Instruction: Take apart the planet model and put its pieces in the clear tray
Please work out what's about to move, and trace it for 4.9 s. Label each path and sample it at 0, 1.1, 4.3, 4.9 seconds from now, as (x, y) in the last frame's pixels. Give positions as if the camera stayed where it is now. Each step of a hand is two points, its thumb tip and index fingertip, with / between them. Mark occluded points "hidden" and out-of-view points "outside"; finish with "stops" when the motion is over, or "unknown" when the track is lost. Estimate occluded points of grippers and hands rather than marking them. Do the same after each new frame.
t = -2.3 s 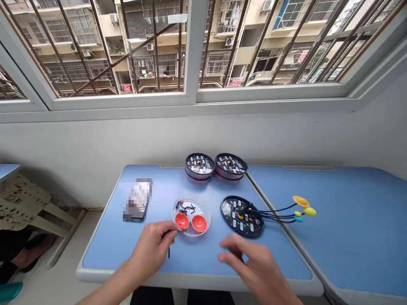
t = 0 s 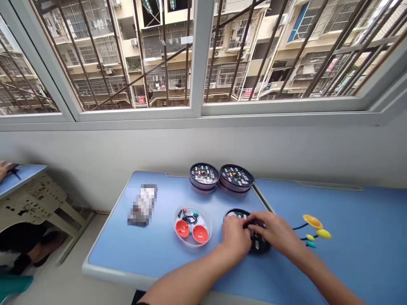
black rod with small yellow planet: (301, 239) (221, 245) hidden (201, 217)
black plastic connector arm: hidden (197, 269) (167, 226) (194, 213)
left hand: (247, 231)/(254, 226) (205, 263)/(199, 268) (177, 228)/(171, 242) (192, 211)/(194, 213)
right hand: (252, 224)/(247, 223) (209, 290)/(196, 291) (208, 261)/(211, 271) (206, 219)/(204, 220)

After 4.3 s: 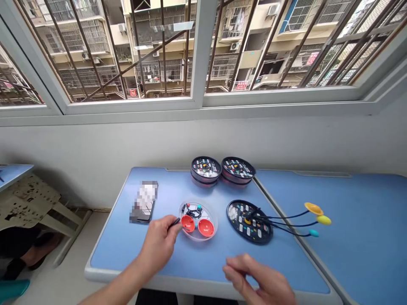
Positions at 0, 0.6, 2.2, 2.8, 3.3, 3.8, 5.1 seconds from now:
black rod with turquoise planet: (296, 234) (296, 234) (305, 235) (227, 262) (213, 300) (237, 272) (199, 282)
black plastic connector arm: (174, 223) (197, 207) hidden hidden hidden hidden hidden
black plastic connector arm: hidden hidden hidden (212, 270) (206, 301) (148, 252) (185, 272)
left hand: (185, 225)/(179, 239) (195, 205)/(198, 207) (255, 243)/(267, 261) (210, 269)/(205, 285) (197, 302)/outside (155, 256)/(155, 270) (193, 281)/(194, 289)
right hand: (221, 256)/(224, 266) (211, 212)/(209, 213) (260, 242)/(247, 245) (232, 259)/(228, 267) unknown

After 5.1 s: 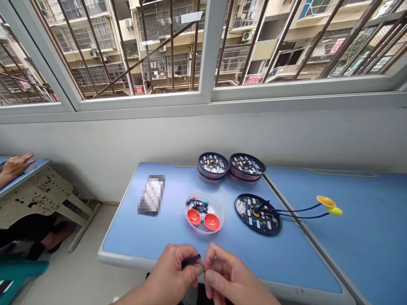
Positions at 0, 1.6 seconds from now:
black rod with turquoise planet: (205, 270) (204, 204)
left hand: (198, 269)/(200, 276) (265, 242)/(263, 226)
right hand: (197, 265)/(205, 268) (264, 209)/(258, 205)

